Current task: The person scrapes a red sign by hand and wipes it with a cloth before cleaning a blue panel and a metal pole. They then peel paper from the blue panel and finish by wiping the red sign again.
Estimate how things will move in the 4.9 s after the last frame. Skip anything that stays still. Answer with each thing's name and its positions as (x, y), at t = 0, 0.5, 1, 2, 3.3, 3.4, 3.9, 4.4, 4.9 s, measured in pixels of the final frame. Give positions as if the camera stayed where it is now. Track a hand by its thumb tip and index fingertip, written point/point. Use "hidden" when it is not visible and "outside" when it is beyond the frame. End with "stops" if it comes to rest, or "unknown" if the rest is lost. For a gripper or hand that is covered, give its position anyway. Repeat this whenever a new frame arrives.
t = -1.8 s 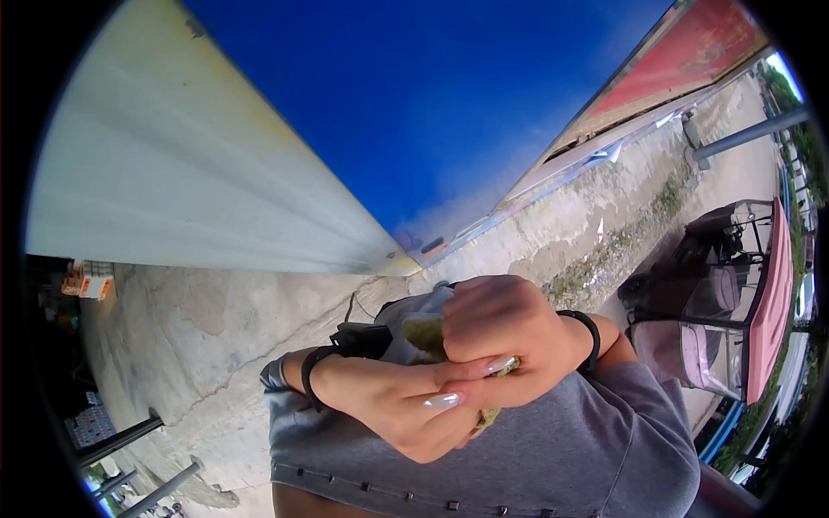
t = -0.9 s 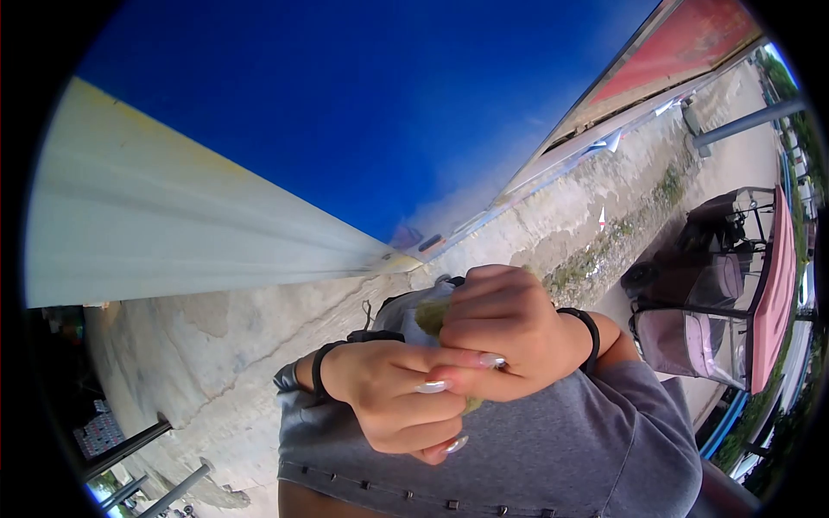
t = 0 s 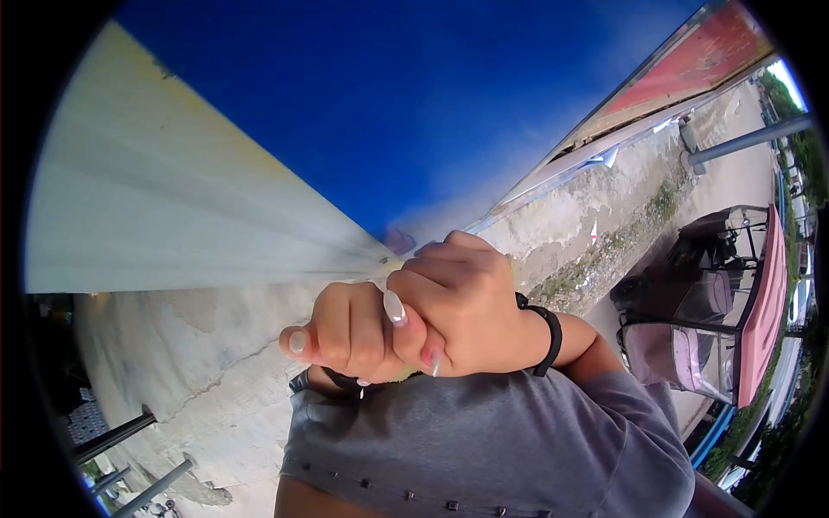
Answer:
green cloth: (453, 324) (442, 320) (465, 303) (444, 303) (519, 254) (515, 254) (507, 244) (504, 251) (515, 255)
left hand: (308, 373)/(345, 361) (356, 315)/(357, 306) (388, 337)/(376, 299) (312, 257)/(338, 300) (497, 334)/(457, 322) (508, 339)/(461, 323) (515, 346)/(461, 319) (506, 342)/(466, 329) (485, 374)/(469, 364)
right hand: (401, 322)/(406, 301) (365, 327)/(404, 320) (376, 319)/(401, 316) (398, 344)/(397, 321) (456, 334)/(462, 330) (458, 329)/(472, 325) (460, 321)/(470, 323) (461, 328)/(466, 331) (466, 320)/(476, 324)

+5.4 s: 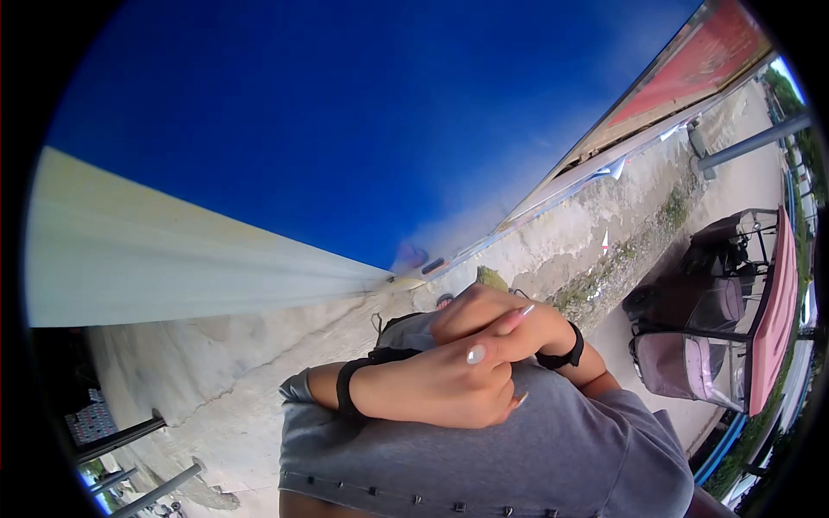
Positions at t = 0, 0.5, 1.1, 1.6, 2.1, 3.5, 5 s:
green cloth: (488, 287) (434, 333) (413, 310) (428, 312) (418, 331) (633, 310) (742, 333)
left hand: (500, 396)/(473, 385) (480, 432)/(438, 413) (247, 402)/(288, 415) (280, 355)/(308, 383) (307, 293)/(334, 348) (614, 351)/(600, 345) (765, 265)/(741, 277)
right hand: (457, 346)/(480, 338) (445, 375)/(433, 338) (385, 272)/(414, 278) (387, 279)/(403, 274) (399, 390)/(391, 356) (635, 243)/(584, 257) (748, 300)/(750, 299)

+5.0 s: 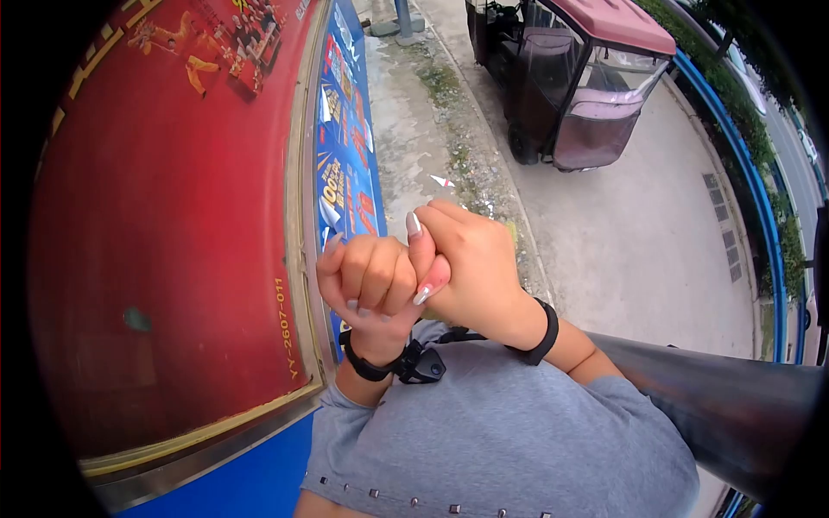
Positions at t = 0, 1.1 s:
green cloth: (473, 265) (491, 269)
left hand: (327, 242)/(346, 302) (304, 298)/(337, 339)
right hand: (415, 241)/(417, 232) (415, 272)/(413, 230)

